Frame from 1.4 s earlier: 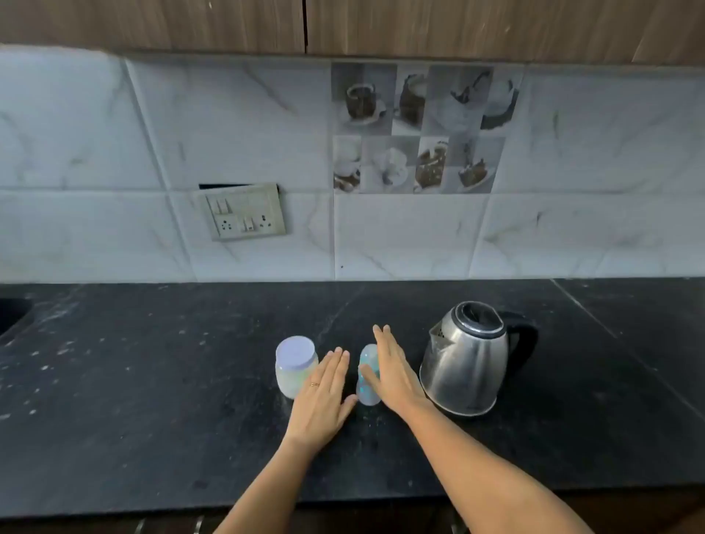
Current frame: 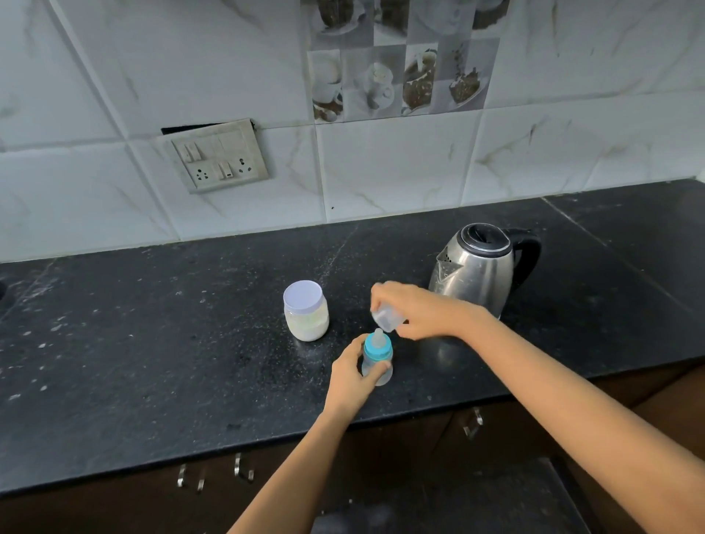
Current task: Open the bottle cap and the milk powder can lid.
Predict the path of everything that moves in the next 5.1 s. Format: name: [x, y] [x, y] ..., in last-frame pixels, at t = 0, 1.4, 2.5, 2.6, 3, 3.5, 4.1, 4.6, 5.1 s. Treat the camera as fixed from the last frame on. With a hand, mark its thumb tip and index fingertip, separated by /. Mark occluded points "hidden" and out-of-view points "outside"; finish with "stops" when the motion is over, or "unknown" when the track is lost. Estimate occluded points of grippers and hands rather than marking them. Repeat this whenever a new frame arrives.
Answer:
clear bottle cap: [388, 317] [434, 360] stops
teal bottle ring with nipple: [378, 345] [376, 344] [440, 333] [439, 341] [435, 351] [432, 351] stops
milk powder jar: [306, 317] [306, 317] [306, 317] [306, 317] [306, 317] [306, 317] [293, 371] stops
lavender jar lid: [303, 296] [303, 296] [303, 296] [303, 296] [303, 296] [302, 296] [282, 349] [285, 354] [286, 355]
left hand: [386, 363]/[375, 336] [387, 371]/[381, 340] [386, 372]/[373, 341] [386, 372]/[375, 340] [376, 383]/[350, 343] [312, 352]/[281, 330] [314, 381]/[275, 342] [313, 377]/[285, 343] [313, 380]/[286, 341]
right hand: [396, 328]/[376, 314] [367, 361]/[371, 331] [440, 347]/[433, 322] [439, 356]/[428, 331] [441, 370]/[423, 334] [301, 320]/[301, 273] [268, 369]/[274, 324] [286, 369]/[271, 342] [297, 373]/[275, 345]

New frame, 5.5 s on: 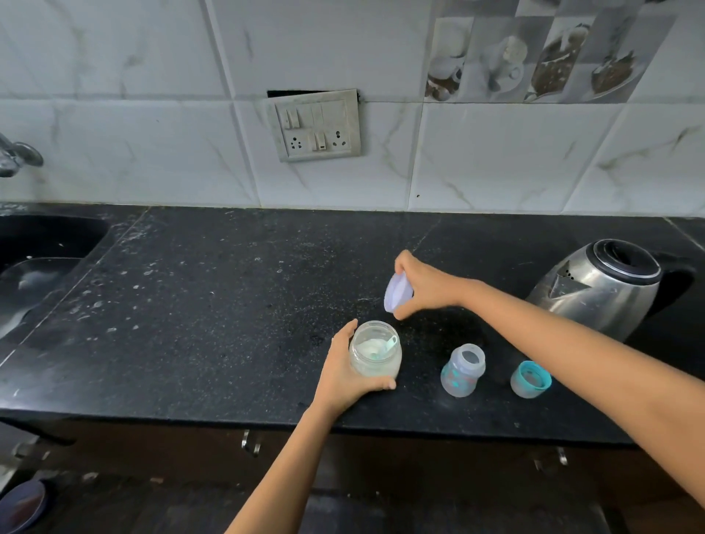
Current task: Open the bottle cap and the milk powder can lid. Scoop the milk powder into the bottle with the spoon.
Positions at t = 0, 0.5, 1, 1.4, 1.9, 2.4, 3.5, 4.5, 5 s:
lavender jar lid: [398, 292] [402, 315] stops
small mint-green scoop: [387, 347] [387, 347] [379, 349] [367, 343] [367, 341] [383, 336] [486, 347] [472, 356] [479, 352]
left hand: [397, 384]/[361, 322] [391, 366]/[367, 325] [390, 365]/[367, 324] [390, 365]/[366, 325] [390, 366]/[368, 327] [392, 368]/[367, 326] [481, 392]/[442, 328] [478, 386]/[472, 352] [476, 384]/[472, 350]
right hand: [398, 316]/[399, 277] [393, 301]/[388, 283] [386, 334]/[387, 331] [369, 333]/[384, 337] [367, 323]/[390, 334] [399, 326]/[417, 333] [506, 336]/[509, 346] [483, 355]/[473, 353] [501, 341]/[492, 339]

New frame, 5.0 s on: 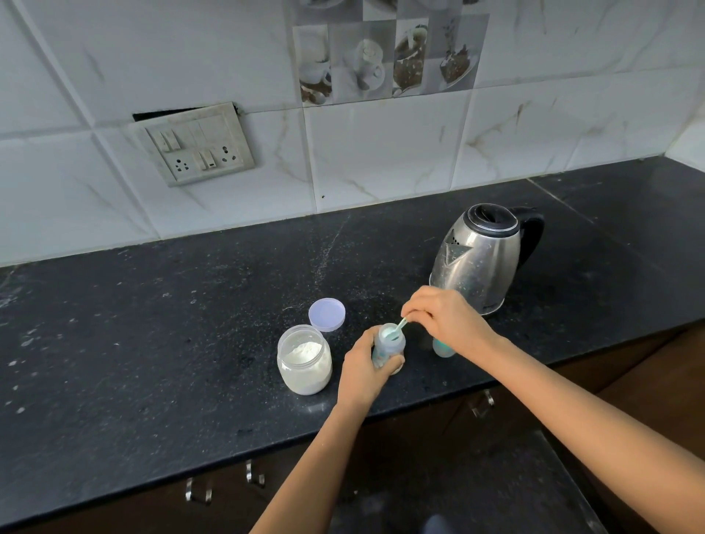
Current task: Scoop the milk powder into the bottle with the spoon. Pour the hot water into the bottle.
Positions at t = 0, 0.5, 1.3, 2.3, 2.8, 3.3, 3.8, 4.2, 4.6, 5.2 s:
clear baby bottle: [388, 348] [388, 353] [391, 345] [386, 323] [382, 309] [383, 305] [379, 306] stops
small mint-green scoop: [398, 328] [324, 327] [305, 347] stops
steel electric kettle: [477, 259] [477, 259] [477, 259] [482, 270] [471, 271] [466, 272] [467, 273] [469, 267] stops
left hand: [401, 358]/[392, 328] [407, 366]/[387, 339] [405, 356]/[385, 328] [401, 332]/[384, 307] [398, 321]/[380, 296] [400, 320]/[381, 294] [395, 322]/[378, 294] stops
right hand: [410, 312]/[403, 313] [350, 313]/[347, 309] [500, 208]/[499, 202] [528, 218]/[530, 239] [483, 211]/[491, 224] [457, 214]/[472, 225] [453, 214]/[472, 224] [454, 207]/[474, 216] [457, 203]/[478, 213] [463, 200]/[480, 212]

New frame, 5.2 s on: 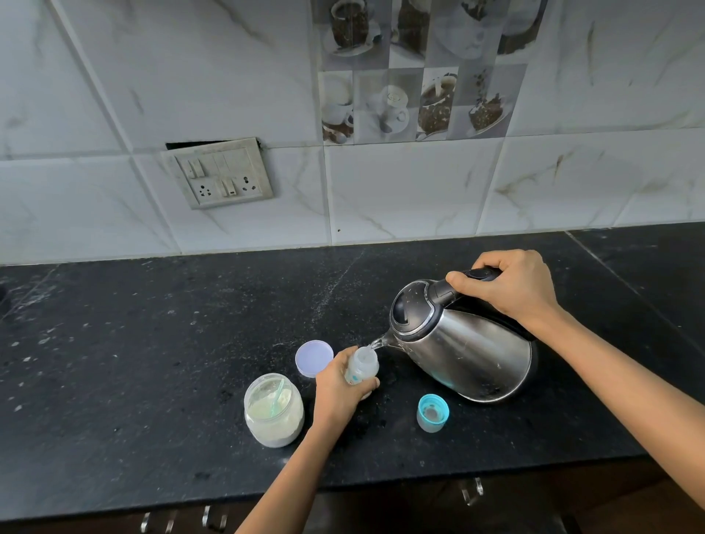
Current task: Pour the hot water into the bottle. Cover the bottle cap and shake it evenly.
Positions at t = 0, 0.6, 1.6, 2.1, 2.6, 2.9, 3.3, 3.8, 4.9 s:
clear baby bottle: [361, 368] [374, 363] [359, 390] [356, 393] [356, 393] [356, 393] [356, 393] [351, 400] [348, 399]
teal bottle ring with nipple: [433, 410] [433, 410] [433, 410] [433, 410] [425, 415] [438, 394] [415, 361] [355, 377] [354, 378]
steel electric kettle: [462, 344] [459, 348] [489, 342] stops
left hand: [377, 383]/[361, 351] [389, 375]/[374, 344] [374, 401]/[359, 371] [374, 422]/[332, 387] [433, 446]/[418, 409] [432, 432]/[421, 402] [393, 442]/[371, 420] [365, 408]/[352, 376] [362, 405]/[355, 380]
right hand: [451, 272]/[474, 286] [463, 277]/[478, 291] [572, 278]/[546, 290] [433, 424]/[450, 382] [415, 434]/[421, 400] [426, 407]/[434, 378] [396, 379]/[410, 339] [368, 392]/[340, 382] [342, 400]/[351, 372]

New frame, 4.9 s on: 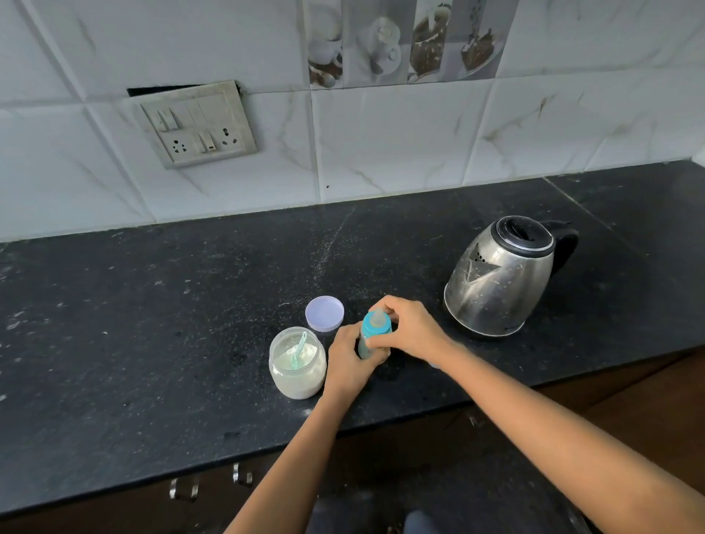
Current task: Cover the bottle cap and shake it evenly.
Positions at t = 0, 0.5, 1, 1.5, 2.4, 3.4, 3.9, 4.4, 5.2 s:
clear baby bottle: [372, 345] [373, 346] [371, 347] [375, 346] [374, 348] [368, 350] [386, 334] [399, 303] [427, 313]
clear bottle cap: [441, 352] [441, 352] [441, 352] [441, 352] [375, 324] [374, 321] [395, 296] [398, 266] [409, 267]
teal bottle ring with nipple: [377, 324] [377, 324] [378, 325] [377, 325] [374, 333] [372, 329] [392, 309] [398, 273] [414, 279]
left hand: [386, 349]/[377, 325] [389, 352]/[378, 323] [384, 353]/[379, 331] [388, 357]/[373, 326] [391, 355]/[374, 328] [386, 355]/[378, 337] [359, 354]/[351, 330] [355, 345]/[345, 324] [356, 346]/[348, 328]
right hand: [369, 345]/[373, 318] [380, 344]/[363, 319] [365, 332]/[380, 308] [424, 372]/[418, 329] [382, 332]/[356, 318] [358, 333]/[358, 303] [380, 329]/[389, 291] [405, 271]/[384, 272] [412, 266]/[392, 272]

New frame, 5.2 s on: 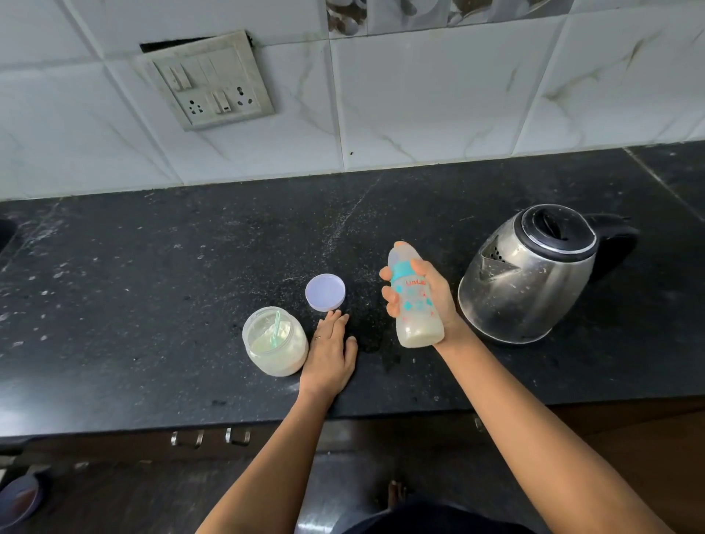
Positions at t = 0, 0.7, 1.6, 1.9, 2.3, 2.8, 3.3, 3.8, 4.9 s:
clear baby bottle: [416, 314] [419, 293] [395, 322] [400, 321] [397, 327] [412, 300] [401, 324] [404, 314] [400, 306]
clear bottle cap: [403, 260] [428, 247] [392, 266] [404, 266] [395, 270] [427, 250] [402, 267] [414, 261] [399, 255]
teal bottle ring with nipple: [407, 274] [425, 258] [389, 280] [399, 279] [393, 283] [421, 262] [399, 281] [410, 273] [397, 265]
right hand: [403, 260]/[386, 262] [421, 245]/[409, 258] [383, 273]/[380, 255] [397, 266]/[391, 267] [388, 272]/[384, 260] [417, 251]/[409, 255] [393, 270]/[392, 256] [407, 260]/[399, 260] [401, 254]/[387, 260]

